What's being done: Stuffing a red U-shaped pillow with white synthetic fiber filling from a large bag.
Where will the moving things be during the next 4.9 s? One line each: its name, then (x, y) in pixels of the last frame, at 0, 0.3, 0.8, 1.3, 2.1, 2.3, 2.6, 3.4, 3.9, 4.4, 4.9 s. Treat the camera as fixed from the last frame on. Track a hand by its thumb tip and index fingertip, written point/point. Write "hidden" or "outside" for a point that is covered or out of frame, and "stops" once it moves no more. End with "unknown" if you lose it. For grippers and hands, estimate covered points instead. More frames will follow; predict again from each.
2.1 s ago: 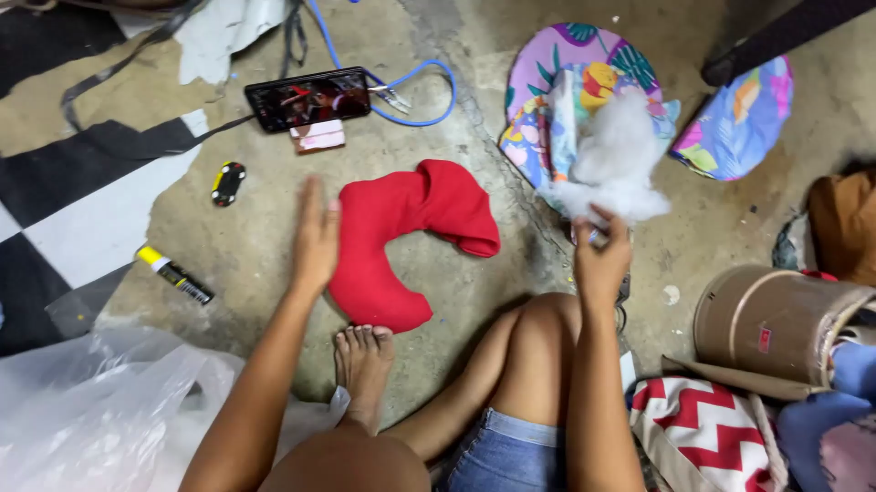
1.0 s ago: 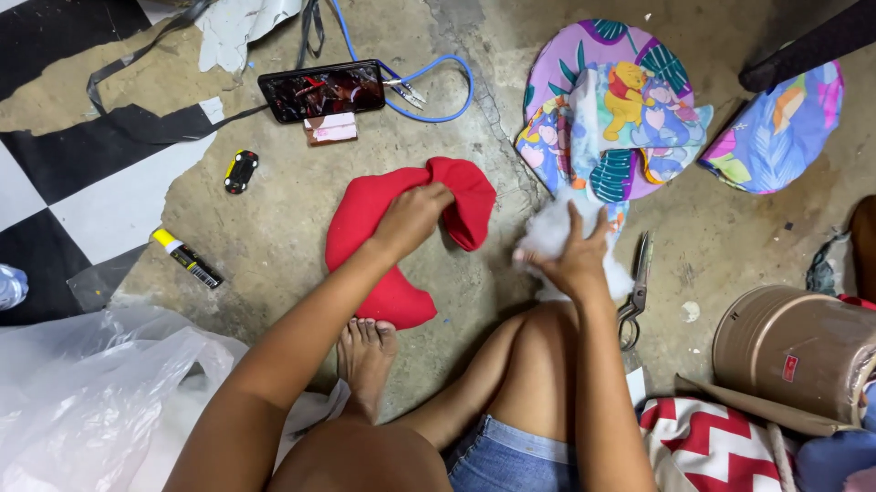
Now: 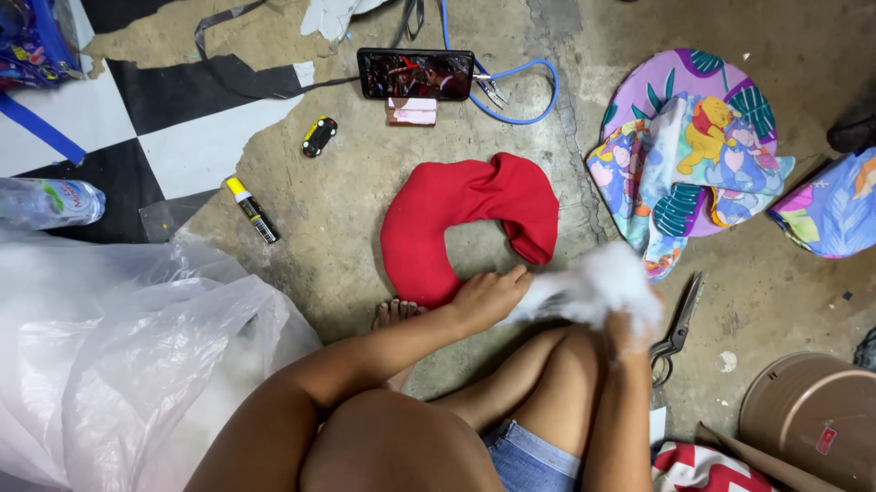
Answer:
red U-shaped pillow: (445, 198) (445, 198) (457, 201) (446, 193) (469, 195) (471, 197) (452, 186) (446, 187) (439, 207) (437, 206) (422, 204)
clump of white fiber filling: (602, 287) (739, 280) (538, 282) (515, 245) (536, 240) (548, 232) (517, 234) (519, 218) (493, 267) (509, 246) (510, 206)
small clump of white fiber filling: hidden (525, 317) (496, 319) stops
left hand: (509, 291)/(523, 282) (537, 337)/(538, 272) (527, 208)/(534, 208) (515, 186)/(509, 183) (522, 209)/(536, 203) (533, 228)/(535, 205) (509, 201)/(519, 179) (507, 200)/(521, 178) (500, 246)/(509, 217) (512, 229)/(519, 211) (496, 153)/(496, 162)
right hand: (593, 284)/(599, 265) (655, 282)/(652, 268) (528, 267)/(531, 263) (508, 248)/(510, 253) (525, 210)/(526, 207) (537, 198)/(540, 192) (554, 217)/(539, 212) (518, 226)/(530, 215) (509, 222)/(517, 220) (514, 216)/(530, 217) (499, 220)/(524, 185)

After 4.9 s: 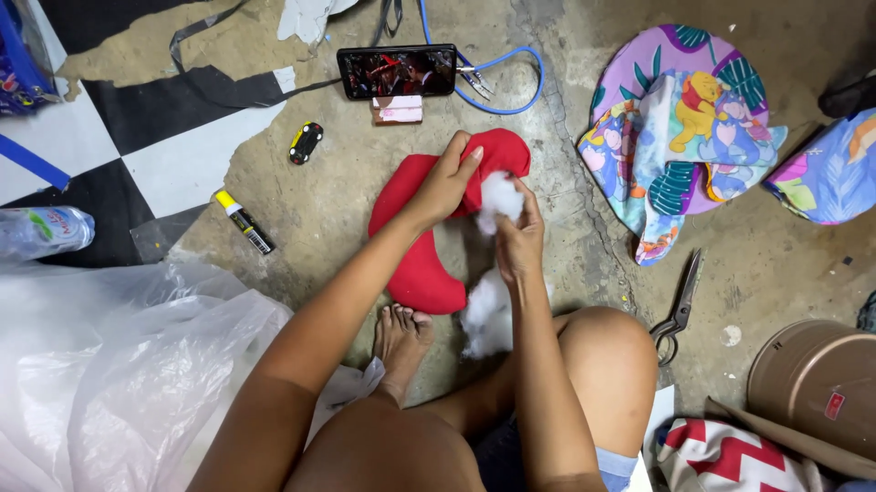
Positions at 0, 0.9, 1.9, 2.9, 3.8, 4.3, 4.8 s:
red U-shaped pillow: (411, 205) (416, 193) (432, 213) (405, 208) (403, 203) (426, 202) (462, 265)
small clump of white fiber filling: (489, 314) (489, 314) (509, 223) (483, 211) (492, 195) (511, 212) (498, 235)
left hand: (481, 147)/(482, 156) (513, 190)/(511, 195) (461, 134)/(461, 150) (478, 187)/(480, 145) (483, 153)/(483, 157) (519, 179)/(522, 173) (486, 171)/(450, 140)
right hand: (490, 214)/(513, 177) (480, 182)/(491, 170) (508, 231)/(514, 182) (506, 192)/(501, 185) (492, 203)/(510, 173) (493, 199)/(514, 180) (487, 217)/(496, 198)

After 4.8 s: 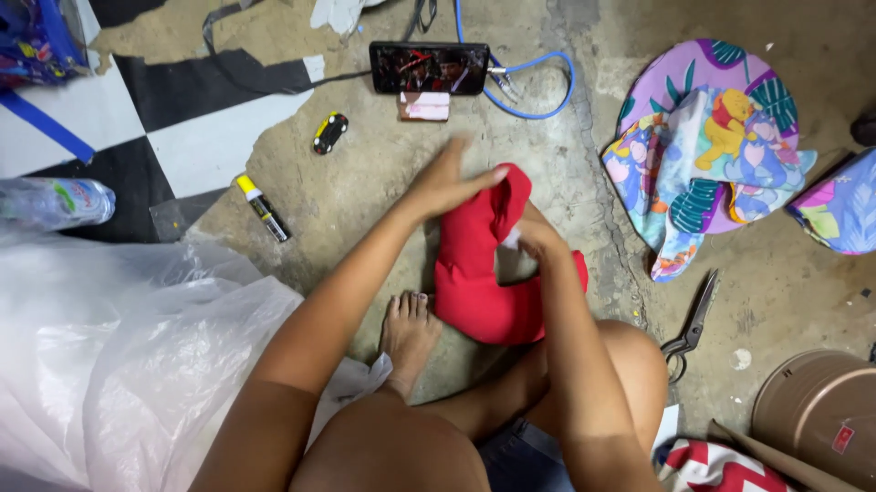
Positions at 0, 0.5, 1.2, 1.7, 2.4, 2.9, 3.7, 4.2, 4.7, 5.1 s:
red U-shaped pillow: (472, 267) (468, 271) (470, 253) (477, 258) (468, 240) (452, 241) (461, 256) (464, 259) (478, 243) (472, 236)
left hand: (507, 174)/(472, 140) (478, 187)/(482, 197) (489, 191)/(487, 188) (482, 188)/(484, 201) (452, 179)/(456, 185) (437, 173)/(422, 155) (495, 194)/(493, 187) (491, 192)/(486, 191) (453, 179)/(431, 164) (463, 172)/(455, 184)
right hand: (500, 220)/(512, 201) (473, 233)/(480, 214) (489, 219)/(500, 201) (496, 211)/(502, 228) (590, 206)/(584, 213) (600, 201)/(612, 198) (491, 221)/(500, 192) (486, 224)/(487, 197) (484, 218)/(496, 241) (470, 251)/(490, 254)

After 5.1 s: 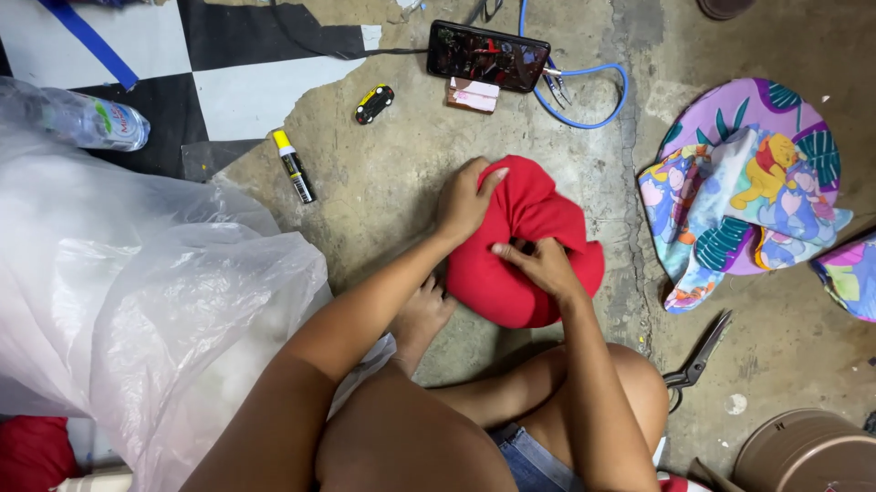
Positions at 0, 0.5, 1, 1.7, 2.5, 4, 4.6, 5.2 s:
red U-shaped pillow: (500, 235) (468, 268) (493, 248) (516, 235) (496, 253) (502, 241) (477, 252) (518, 227)
left hand: (505, 170)/(494, 180) (512, 196)/(499, 183) (516, 222)/(506, 198) (527, 212)/(512, 186) (529, 176)/(536, 178) (525, 204)/(506, 188) (551, 222)/(534, 204) (511, 165)/(505, 175)
right hand: (494, 250)/(511, 257) (487, 262)/(497, 254) (484, 254)/(497, 256) (528, 234)/(538, 240) (492, 244)/(505, 245) (516, 233)/(527, 234) (496, 274)/(510, 283) (551, 218)/(555, 226)

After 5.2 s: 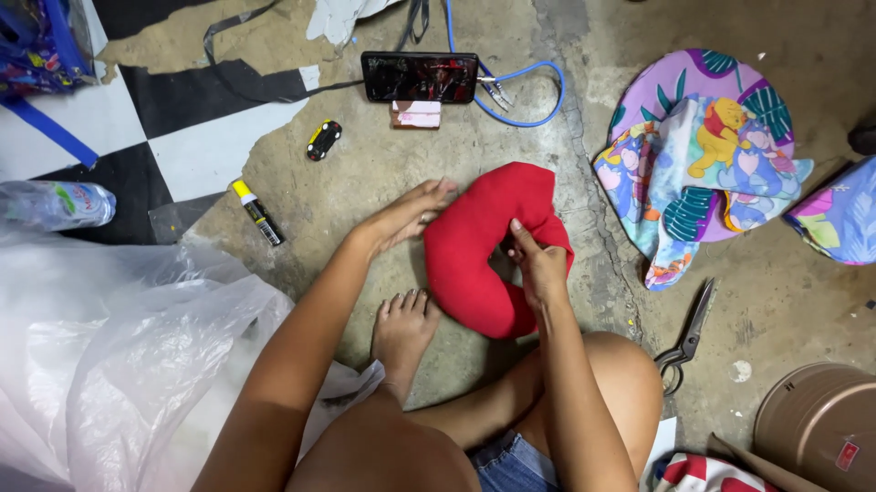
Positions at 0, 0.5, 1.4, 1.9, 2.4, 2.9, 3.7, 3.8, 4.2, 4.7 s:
red U-shaped pillow: (479, 232) (481, 236) (477, 264) (468, 244) (447, 266) (468, 237) (470, 229) (475, 228) (475, 226) (463, 207)
left hand: (452, 175)/(457, 184) (481, 231)/(463, 195) (498, 192)/(497, 207) (475, 176)/(472, 194) (490, 186)/(485, 196) (466, 256)/(445, 225) (419, 184)/(451, 195) (421, 189)/(453, 196) (445, 213)/(452, 201) (367, 172)/(378, 161)
right hand: (509, 218)/(515, 224) (470, 244)/(479, 249) (467, 260)/(486, 271) (488, 231)/(500, 221) (433, 254)/(445, 242) (464, 232)/(477, 253) (499, 214)/(498, 231) (501, 215)/(499, 234) (501, 214)/(497, 239) (503, 217)/(493, 228)

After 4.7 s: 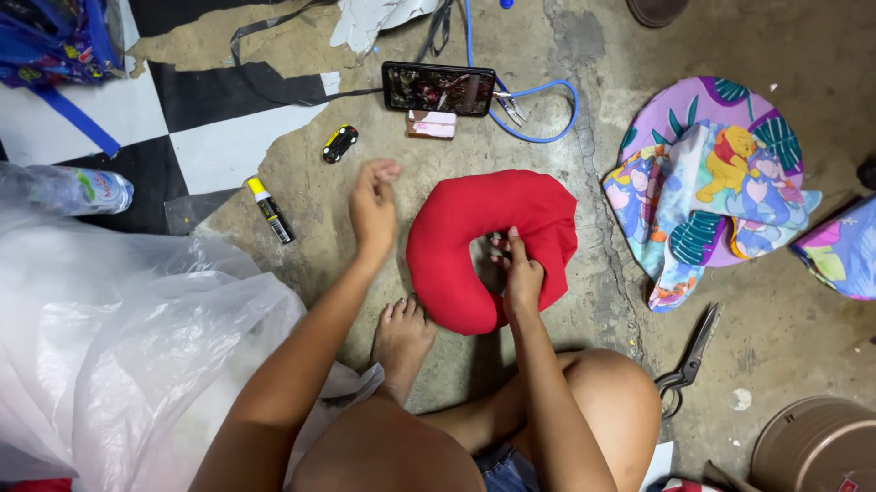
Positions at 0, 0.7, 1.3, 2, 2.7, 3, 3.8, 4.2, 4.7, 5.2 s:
red U-shaped pillow: (472, 216) (483, 210) (484, 216) (487, 227) (467, 214) (456, 234) stops
clump of white fiber filling: hidden hidden hidden hidden hidden hidden hidden (274, 355) (293, 333) (434, 307)
left hand: (382, 176)/(393, 165) (476, 234)/(444, 185) (475, 238)/(443, 172) (464, 240)/(438, 204) (436, 262)/(409, 244) (411, 250)/(404, 234) (263, 464)/(198, 391) (270, 399)/(243, 329) (244, 371)/(239, 359) (231, 368)/(208, 344)
right hand: (512, 228)/(501, 239) (526, 225)/(508, 234) (530, 219)/(516, 234) (545, 211)/(521, 223) (587, 266)/(576, 248) (662, 267)/(661, 255) (216, 408)/(207, 360) (283, 349)/(246, 341) (314, 338)/(299, 324) (437, 315)/(436, 300)

